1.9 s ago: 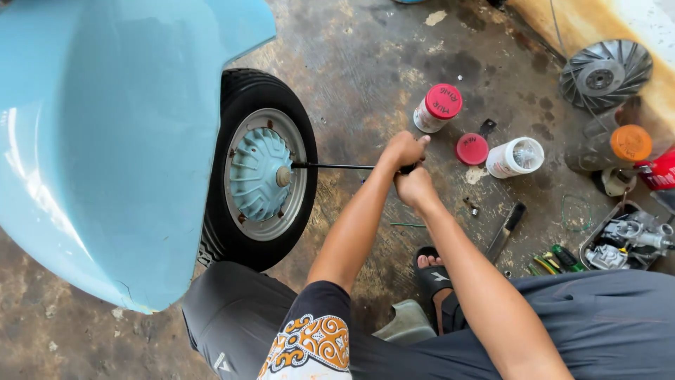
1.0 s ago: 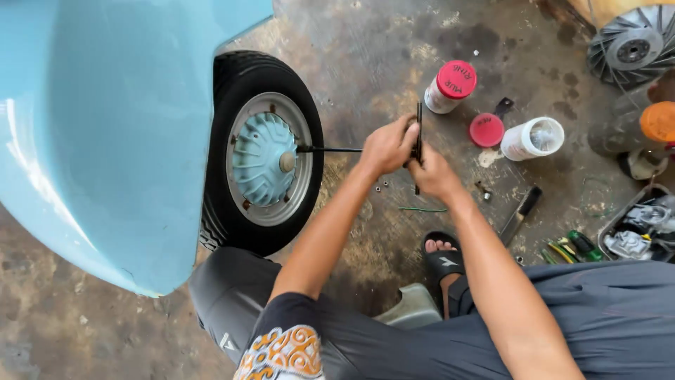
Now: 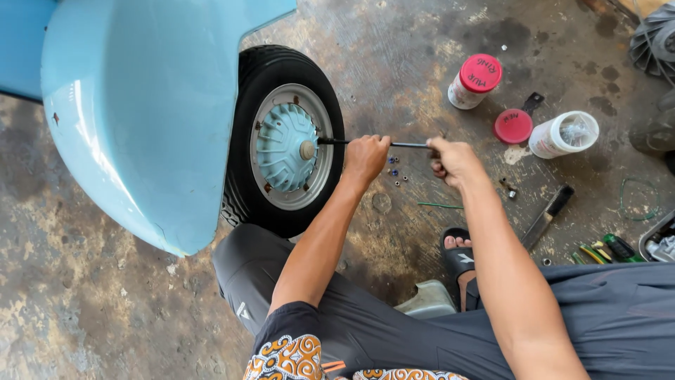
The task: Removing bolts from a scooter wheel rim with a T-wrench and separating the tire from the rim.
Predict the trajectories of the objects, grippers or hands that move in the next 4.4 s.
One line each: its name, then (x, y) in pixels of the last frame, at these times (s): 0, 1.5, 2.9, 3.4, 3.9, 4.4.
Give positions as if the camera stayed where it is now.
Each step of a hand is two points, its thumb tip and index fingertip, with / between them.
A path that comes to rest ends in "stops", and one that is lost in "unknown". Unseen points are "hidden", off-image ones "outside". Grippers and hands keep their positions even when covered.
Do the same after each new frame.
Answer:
left hand: (380, 144)/(381, 147) (376, 144)/(376, 147) (368, 143)/(368, 146) (362, 152)/(365, 136) (356, 158)/(359, 134) (347, 140)/(345, 132)
right hand: (427, 137)/(432, 149) (438, 152)/(429, 138) (399, 142)/(403, 142) (402, 140)/(405, 142) (406, 141)/(404, 140) (408, 142)/(406, 140)

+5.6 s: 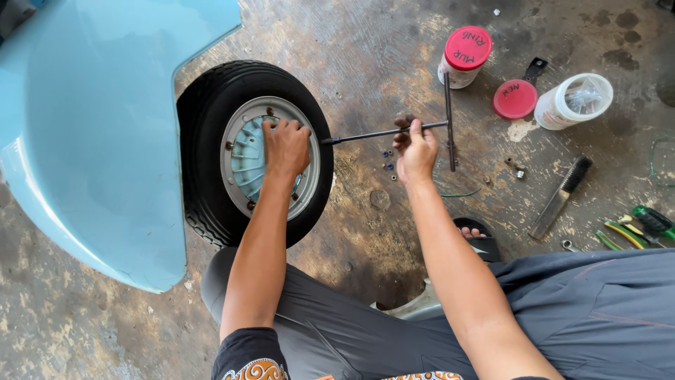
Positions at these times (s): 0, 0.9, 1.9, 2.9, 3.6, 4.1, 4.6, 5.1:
black T-handle socket wrench: (393, 132) (440, 144) (408, 188) stops
scooter wheel with narrow honeycomb-tread tire: (259, 155) (259, 155) (256, 159) (266, 161) (276, 156) (335, 171) (385, 164) (330, 177)
left hand: (300, 140)/(305, 138) (296, 127)/(307, 112) (196, 166)/(176, 175) (206, 170)/(192, 175) (235, 169)/(192, 171) (319, 195)/(283, 146) (365, 165)/(328, 116) (315, 209)/(269, 154)
right hand: (420, 119)/(412, 115) (436, 119)/(435, 128) (332, 162)/(341, 168) (313, 169)/(326, 173) (334, 166)/(345, 172) (375, 178)/(374, 189) (366, 187)/(366, 198) (345, 212)/(339, 221)

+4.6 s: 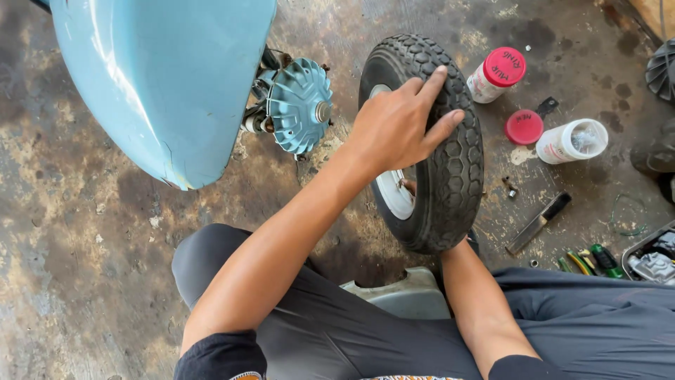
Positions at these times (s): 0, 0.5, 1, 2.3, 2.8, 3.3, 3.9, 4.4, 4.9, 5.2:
scooter wheel with narrow honeycomb-tread tire: (422, 144) (361, 144) (348, 150) outside outside outside outside outside outside outside
left hand: (459, 112)/(434, 61) (367, 155)/(352, 85) (353, 181)/(363, 110) outside outside outside outside outside outside unknown
right hand: (381, 168)/(374, 180) (353, 187)/(342, 195) (425, 169)/(415, 171) outside outside outside outside outside outside outside

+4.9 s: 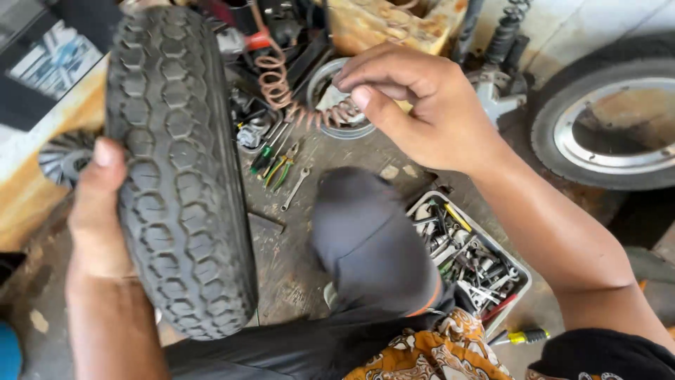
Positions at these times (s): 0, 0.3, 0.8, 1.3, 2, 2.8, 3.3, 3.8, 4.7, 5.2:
scooter wheel with narrow honeycomb-tread tire: (181, 174) (240, 158) (317, 136) (344, 115) (342, 95) (356, 72) (203, 85) outside outside (97, 365)
scooter wheel with wide grooved tire and shiny rim: (617, 114) (617, 114) (617, 114) (617, 114) (617, 114) (646, 119) (324, 112) (192, 109) (176, 269) (167, 267)
rectangular tray of hand tools: (469, 262) (469, 262) (474, 252) (479, 258) (532, 268) (532, 268) (532, 268) hidden hidden hidden
right hand: (359, 105)/(347, 96) (410, 143)/(412, 141) (398, 220)/(409, 211) (385, 247)/(395, 237) (510, 118)/(512, 118) outside/(647, 120) unknown

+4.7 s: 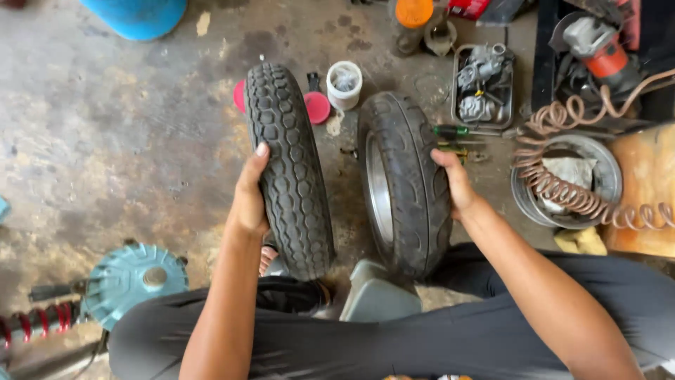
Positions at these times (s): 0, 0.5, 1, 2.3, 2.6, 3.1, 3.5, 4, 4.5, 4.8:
scooter wheel with narrow honeycomb-tread tire: (290, 171) (300, 184) (308, 186) (304, 182) (296, 184) (277, 172) (285, 166) (304, 175) (323, 193) (305, 181)
scooter wheel with wide grooved tire and shiny rim: (406, 185) (410, 178) (409, 176) (425, 164) (432, 164) (412, 166) (416, 174) (413, 174) (428, 170) (429, 168)
left hand: (260, 136)/(290, 141) (272, 165)/(292, 167) (281, 161)/(305, 167) (274, 137)/(305, 145) (263, 133)/(296, 145) (204, 130)/(253, 119) (217, 128)/(265, 124) (247, 141)/(286, 142) (287, 146)/(325, 154) (246, 143)/(298, 135)
right hand: (432, 135)/(410, 149) (425, 147)/(410, 156) (419, 149)/(409, 160) (446, 109)/(421, 123) (462, 111)/(445, 114) (438, 130)/(422, 134) (437, 134)/(421, 142) (431, 143)/(410, 152) (469, 118)/(441, 129) (468, 115)/(440, 128)

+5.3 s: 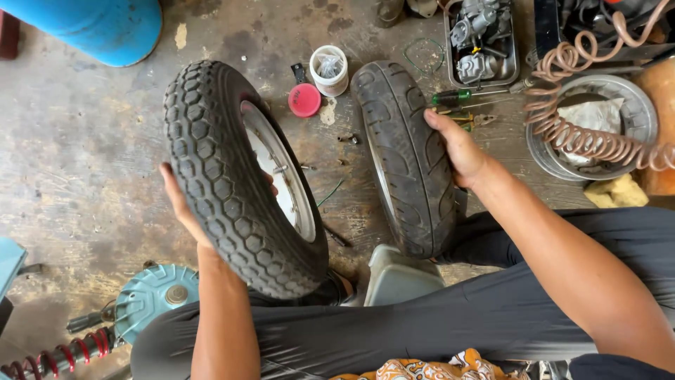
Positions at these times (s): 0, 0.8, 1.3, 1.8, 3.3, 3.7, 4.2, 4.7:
scooter wheel with narrow honeycomb-tread tire: (246, 179) (255, 188) (245, 192) (249, 180) (264, 187) (252, 193) (243, 196) (247, 195)
scooter wheel with wide grooved tire and shiny rim: (405, 158) (437, 150) (426, 138) (448, 118) (399, 162) (405, 164) (411, 161) (414, 151)
left hand: (185, 155)/(238, 129) (174, 144)/(228, 124) (157, 151)/(213, 128) (178, 146)/(217, 120) (197, 144)/(261, 128) (172, 146)/(245, 127) (160, 156)/(229, 133) (168, 158)/(229, 133)
right hand: (427, 101)/(404, 118) (490, 85)/(438, 97) (524, 80)/(461, 71) (527, 93)/(446, 78) (461, 118)/(388, 134) (447, 105)/(396, 138) (457, 129)/(442, 127) (456, 107)/(456, 84)

